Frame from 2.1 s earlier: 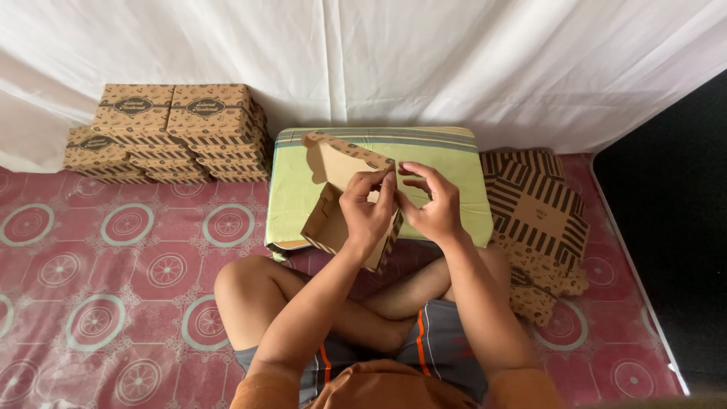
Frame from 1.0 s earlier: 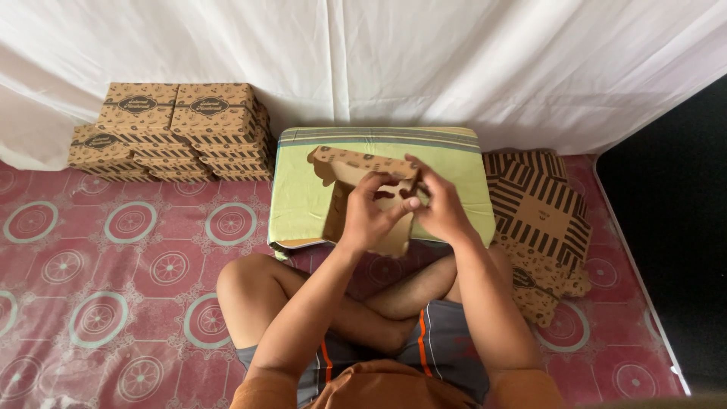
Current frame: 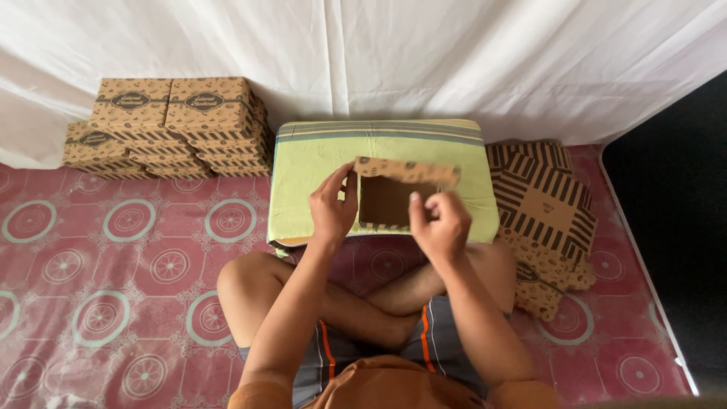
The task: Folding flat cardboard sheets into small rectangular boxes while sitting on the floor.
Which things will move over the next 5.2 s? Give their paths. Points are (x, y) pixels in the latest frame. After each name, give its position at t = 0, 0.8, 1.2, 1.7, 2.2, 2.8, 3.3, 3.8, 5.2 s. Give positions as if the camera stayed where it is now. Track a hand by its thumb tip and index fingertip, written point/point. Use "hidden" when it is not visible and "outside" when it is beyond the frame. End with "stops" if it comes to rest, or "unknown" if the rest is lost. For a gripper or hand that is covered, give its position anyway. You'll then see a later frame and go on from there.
left hand: (353, 174)/(352, 165) (360, 189)/(365, 181) (361, 181)/(368, 172) (361, 177)/(368, 173) (362, 184)/(368, 172) (360, 180)/(359, 180) (361, 183)/(358, 182) (360, 197)/(359, 185) (363, 191)/(356, 180)
right hand: (414, 196)/(427, 209) (366, 181)/(377, 200) (367, 177)/(378, 188) (382, 170)/(381, 170) (371, 177)/(367, 172) (372, 191)/(364, 180) (366, 192)/(363, 182) (367, 193)/(368, 186) (370, 187)/(372, 184)

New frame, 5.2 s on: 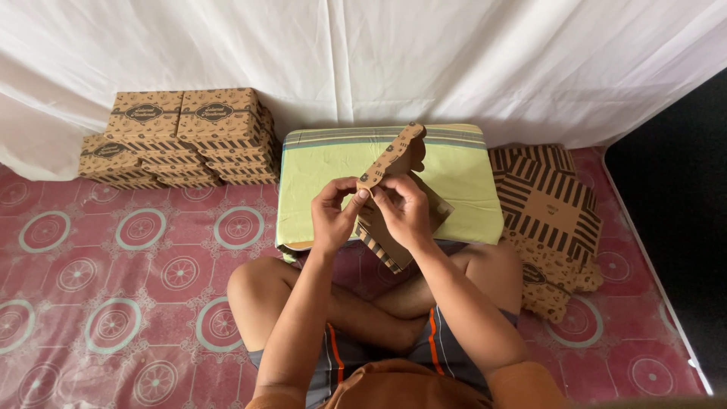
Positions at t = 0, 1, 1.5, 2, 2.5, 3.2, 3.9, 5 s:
folded printed cardboard box: (401, 198) (399, 201) (392, 199) (399, 197) (387, 195) (385, 199) stops
left hand: (368, 192)/(361, 182) (361, 197)/(358, 180) (350, 193)/(345, 179) (368, 192)/(345, 164) (333, 171)/(334, 155) (337, 182)/(335, 157) (338, 245)/(335, 198) (349, 240)/(320, 221)
right hand: (375, 188)/(377, 185) (365, 204)/(354, 193) (441, 165)/(448, 144) (437, 149)/(437, 147) (438, 151)/(431, 136) (432, 171)/(431, 153) (428, 235)/(422, 192) (365, 238)/(354, 229)

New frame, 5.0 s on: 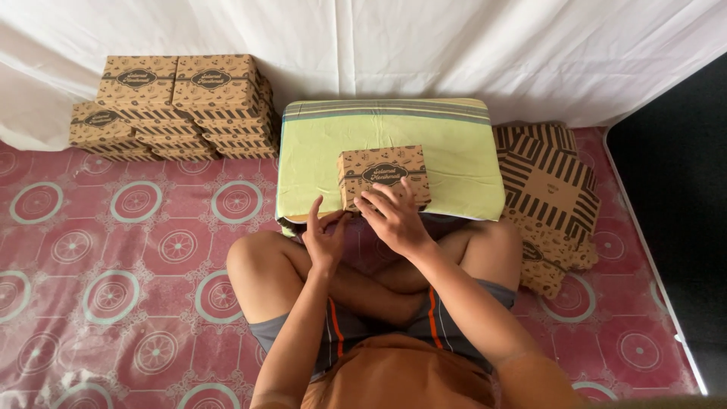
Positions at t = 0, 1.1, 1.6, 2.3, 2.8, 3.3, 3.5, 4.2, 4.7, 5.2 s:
folded printed cardboard box: (384, 178) (379, 181) (382, 181) (376, 195) (335, 243) (123, 190) (108, 134) (92, 43) (113, 52) (113, 52)
left hand: (350, 215)/(321, 195) (348, 217)/(328, 198) (366, 227)/(351, 197) (351, 221)/(325, 200) (338, 268)/(311, 253) (169, 210)/(175, 211) (140, 159)/(145, 160) (133, 64)/(115, 83) (203, 159)/(207, 175) (257, 243)/(262, 240)
right hand: (366, 213)/(355, 203) (351, 211)/(342, 205) (410, 194)/(409, 173) (414, 198)/(416, 173) (380, 260)/(391, 232) (386, 272)/(385, 252) (386, 272)/(385, 256) (392, 264)/(393, 248) (516, 227)/(521, 221) (531, 273)/(542, 258)

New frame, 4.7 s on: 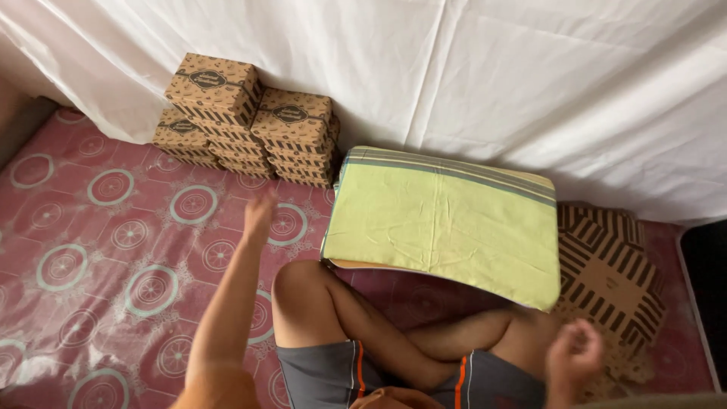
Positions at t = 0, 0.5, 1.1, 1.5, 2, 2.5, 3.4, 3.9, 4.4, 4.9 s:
flat die-cut cardboard sheet: (604, 304) (604, 304) (604, 304) (604, 302) (621, 322) (592, 283) (517, 185) (475, 213) (459, 208) (446, 207)
left hand: (274, 190)/(274, 205) (307, 283)/(309, 278) (330, 329)/(332, 316) (300, 329)/(299, 316) (280, 314)/(281, 312) (336, 316)/(332, 306) (409, 267)/(386, 225) (390, 256)/(390, 256) (447, 318)/(441, 307) (392, 273)/(398, 265)
right hand: (576, 326)/(582, 321) (577, 370)/(593, 356) (567, 362)/(576, 349) (562, 374)/(570, 347) (660, 384)/(663, 370) unknown

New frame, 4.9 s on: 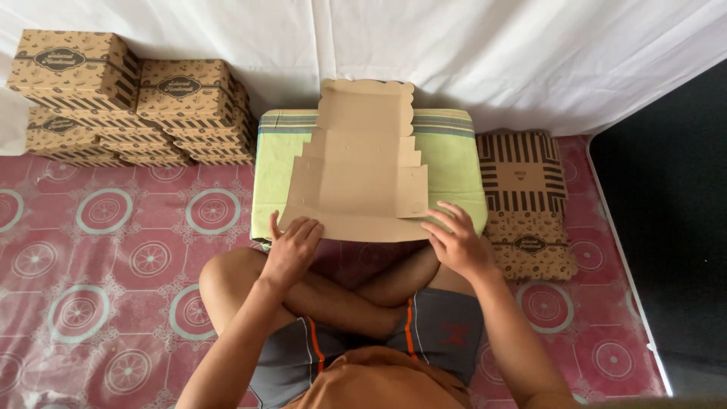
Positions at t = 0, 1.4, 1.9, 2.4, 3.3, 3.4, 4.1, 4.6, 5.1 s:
flat die-cut cardboard sheet: (360, 161) (368, 165) (368, 162) (370, 125) (357, 152) stops
left hand: (318, 239)/(322, 230) (361, 232)/(369, 200) (359, 230)/(370, 200) (358, 153)/(373, 134) (356, 210)/(355, 184) (358, 210)/(354, 184) (350, 214)/(354, 187) (348, 203)/(350, 180) (342, 198)/(345, 179)
right hand: (431, 233)/(423, 226) (368, 241)/(370, 206) (368, 234)/(368, 203) (392, 155)/(376, 138) (343, 191)/(356, 164) (349, 193)/(364, 164) (330, 212)/(333, 178) (366, 187)/(376, 159) (402, 185)/(417, 157)

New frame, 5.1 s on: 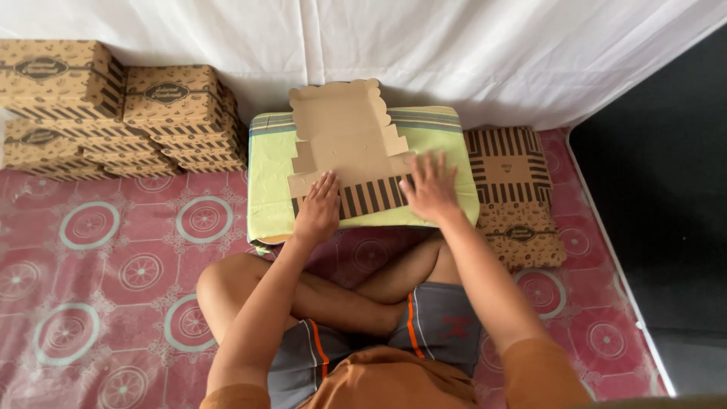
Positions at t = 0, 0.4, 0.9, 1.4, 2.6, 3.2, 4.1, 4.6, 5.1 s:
left hand: (336, 197)/(338, 179) (327, 198)/(325, 173) (421, 213)/(402, 175) (320, 198)/(291, 179) (362, 197)/(343, 174) (392, 202)/(376, 177) (338, 211)/(318, 187) (393, 203)/(375, 176) (369, 190)/(348, 164)
right hand: (396, 182)/(409, 155) (325, 210)/(329, 178) (390, 197)/(391, 167) stops

